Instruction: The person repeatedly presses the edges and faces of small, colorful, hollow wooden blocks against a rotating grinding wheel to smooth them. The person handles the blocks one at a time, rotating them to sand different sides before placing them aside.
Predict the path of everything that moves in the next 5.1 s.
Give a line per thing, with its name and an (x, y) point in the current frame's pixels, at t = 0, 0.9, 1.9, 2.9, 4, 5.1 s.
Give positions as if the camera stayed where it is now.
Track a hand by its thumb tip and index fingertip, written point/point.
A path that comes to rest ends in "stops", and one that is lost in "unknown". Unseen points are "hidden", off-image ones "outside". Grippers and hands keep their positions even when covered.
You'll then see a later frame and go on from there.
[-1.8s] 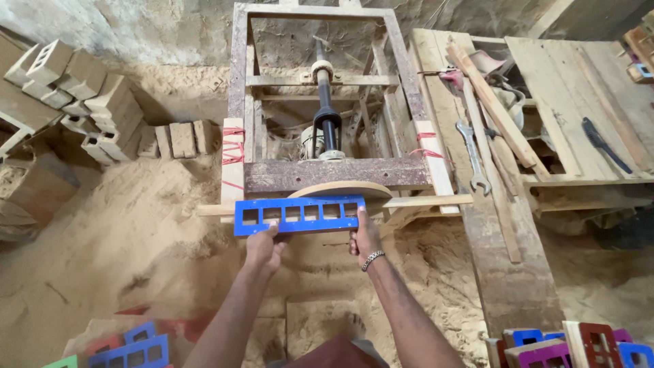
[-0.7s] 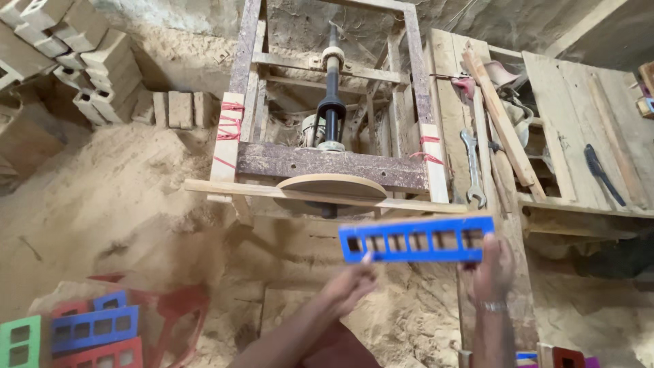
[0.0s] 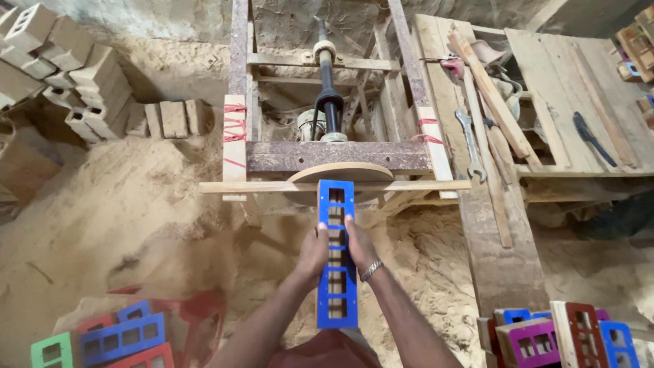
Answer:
blue-faced hollow wooden block: (336, 254) (396, 247) (374, 209) (354, 276) (305, 250) (373, 212)
left hand: (323, 225)/(335, 234) (388, 218)/(390, 227) (334, 199)/(349, 203) (341, 277)/(336, 247) (260, 276)/(271, 279) (333, 202)/(341, 203)
right hand: (350, 219)/(333, 229) (407, 212)/(394, 227) (424, 201)/(415, 209) (372, 266)/(371, 244) (342, 195)/(339, 207) (419, 209)/(415, 216)

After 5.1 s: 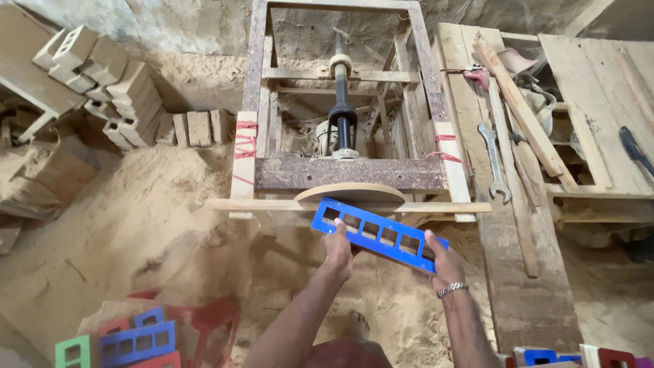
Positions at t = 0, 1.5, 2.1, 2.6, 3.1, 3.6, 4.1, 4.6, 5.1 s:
blue-faced hollow wooden block: (380, 235) (328, 272) (295, 246) (379, 310) (381, 295) (329, 208) (357, 210) (429, 205) (482, 300)
left hand: (339, 222)/(348, 223) (291, 314)/(306, 312) (242, 256)/(251, 263) (315, 354)/(326, 350) (336, 339)/(331, 315) (290, 215)/(295, 215) (323, 208)/(325, 212) (402, 203)/(403, 208) (434, 293)/(451, 310)
right hand: (429, 236)/(424, 243) (354, 216)/(348, 227) (348, 216)/(336, 224) (461, 318)/(440, 296) (476, 307)/(445, 288) (389, 208)/(377, 210) (416, 209)/(406, 212) (492, 203)/(482, 204) outside/(585, 361)

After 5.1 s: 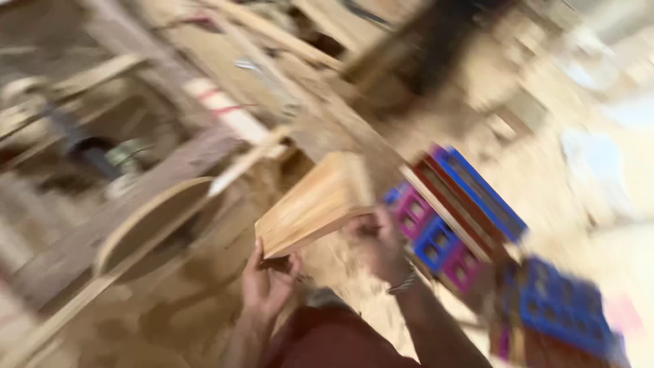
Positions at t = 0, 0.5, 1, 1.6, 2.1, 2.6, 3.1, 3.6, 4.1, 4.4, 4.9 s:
blue-faced hollow wooden block: (312, 204) (456, 234) (417, 193) stops
green-faced hollow wooden block: outside outside outside outside outside outside (181, 307) (90, 306) (189, 221) (232, 181) (235, 292)
left hand: (259, 243)/(283, 241) (282, 301)/(288, 306) unknown
right hand: (357, 223)/(361, 196) (413, 224)/(420, 200) (372, 207)/(383, 187) (292, 343)/(287, 327) (288, 350)/(280, 328) (247, 354)/(238, 326) (263, 243)/(250, 253) (175, 231)/(183, 250) (248, 167)/(252, 187) (278, 136)/(277, 156) (306, 243)/(289, 213)

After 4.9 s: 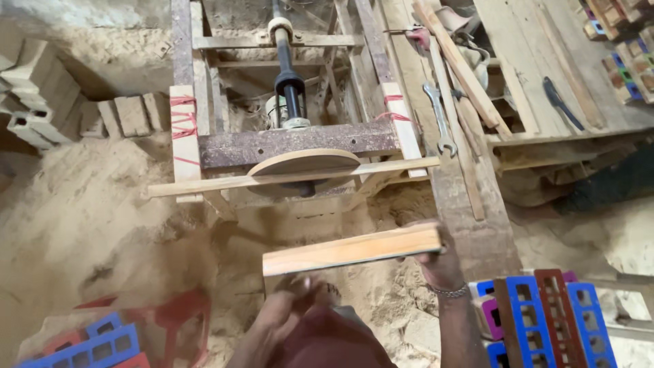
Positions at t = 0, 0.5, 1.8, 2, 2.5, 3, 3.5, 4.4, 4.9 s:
green-faced hollow wooden block: (353, 251) (306, 282) (371, 228) (369, 272) (275, 212) (252, 197) (350, 185) (310, 263) (299, 245)
left hand: (308, 283)/(305, 270) (303, 261)/(304, 245) (361, 202)/(365, 207) (342, 252)/(345, 245) (246, 223)/(247, 221) (228, 207)/(232, 204) (329, 195)/(329, 199) (299, 236)/(306, 232) (284, 209)/(292, 219)
right hand: (422, 259)/(417, 227) (321, 247)/(328, 228) (380, 193)/(367, 208) (355, 237)/(358, 244) (345, 203)/(332, 222) (321, 183)/(314, 201) (410, 172)/(400, 189) (325, 213)/(324, 214) (305, 197)/(299, 213)

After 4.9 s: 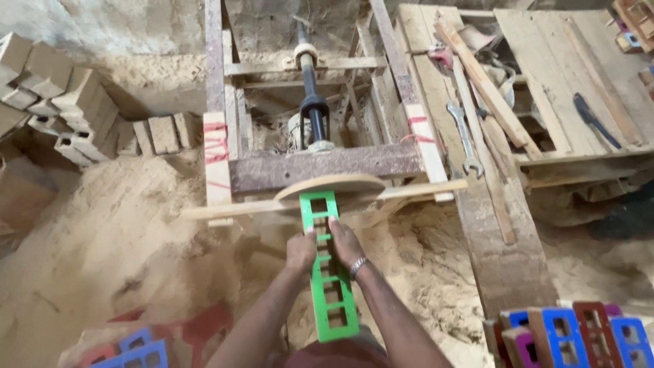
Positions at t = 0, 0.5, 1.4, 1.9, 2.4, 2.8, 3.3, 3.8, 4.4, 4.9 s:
green-faced hollow wooden block: (328, 266) (387, 253) (367, 227) (356, 251) (351, 296) (343, 293) (318, 263) (295, 259) (353, 284) (370, 217)
left hand: (312, 228)/(320, 238) (373, 220)/(371, 228) (325, 216)/(340, 218) (318, 219)/(329, 227) (341, 298)/(334, 269) (307, 317)/(294, 293) (290, 308)/(302, 308) (252, 286)/(266, 294) (300, 281)/(292, 266) (323, 207)/(329, 212)
right hand: (334, 216)/(327, 232) (394, 210)/(385, 214) (420, 222)/(408, 229) (405, 264)/(390, 270) (381, 307)/(388, 271) (369, 257)/(361, 247) (338, 203)/(336, 211) (334, 204)/(330, 211) (402, 278)/(394, 278) (414, 211)/(409, 219)

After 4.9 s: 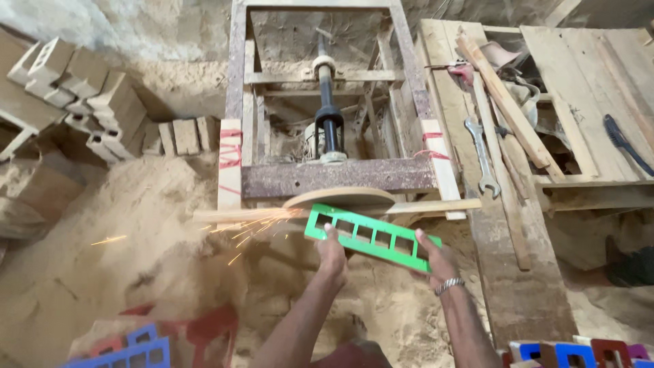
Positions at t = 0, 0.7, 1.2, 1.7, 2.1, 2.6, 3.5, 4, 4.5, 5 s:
green-faced hollow wooden block: (373, 238) (339, 312) (319, 307) (311, 287) (282, 274) (334, 306) (317, 227) (321, 210) (397, 215) (543, 304)
left hand: (326, 225)/(333, 230) (329, 288)/(323, 260) (280, 344)/(278, 334) (285, 331)/(296, 331) (238, 299)/(249, 308) (293, 362)/(284, 347) (272, 238)/(280, 240) (283, 214)/(288, 221) (359, 215)/(365, 224) (433, 298)/(450, 318)
right hand: (418, 236)/(414, 243) (370, 321)/(385, 294) (360, 262)/(349, 257) (337, 229)/(341, 243) (330, 227)/(327, 238) (402, 279)/(380, 266) (381, 221)/(366, 219) (383, 208)/(376, 210) (457, 209)/(448, 209) (602, 362)/(635, 341)

